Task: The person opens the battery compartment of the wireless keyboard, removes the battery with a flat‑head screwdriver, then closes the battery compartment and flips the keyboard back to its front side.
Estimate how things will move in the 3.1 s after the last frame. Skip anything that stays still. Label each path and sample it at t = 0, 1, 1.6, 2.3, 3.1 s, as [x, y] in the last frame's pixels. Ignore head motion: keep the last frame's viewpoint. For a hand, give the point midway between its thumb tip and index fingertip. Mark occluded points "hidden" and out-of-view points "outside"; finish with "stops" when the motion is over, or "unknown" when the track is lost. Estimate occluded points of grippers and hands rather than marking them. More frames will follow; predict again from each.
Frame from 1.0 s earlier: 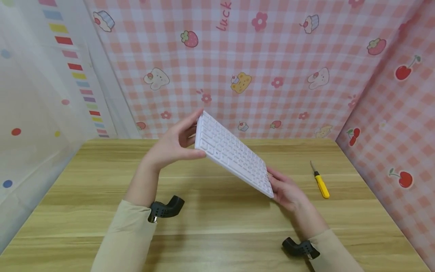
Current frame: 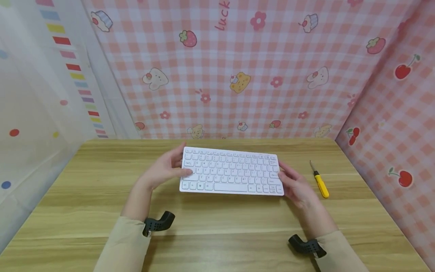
white wireless keyboard: [232, 172] [223, 190] stops
left hand: [190, 155] [183, 178] stops
right hand: [272, 164] [265, 179] stops

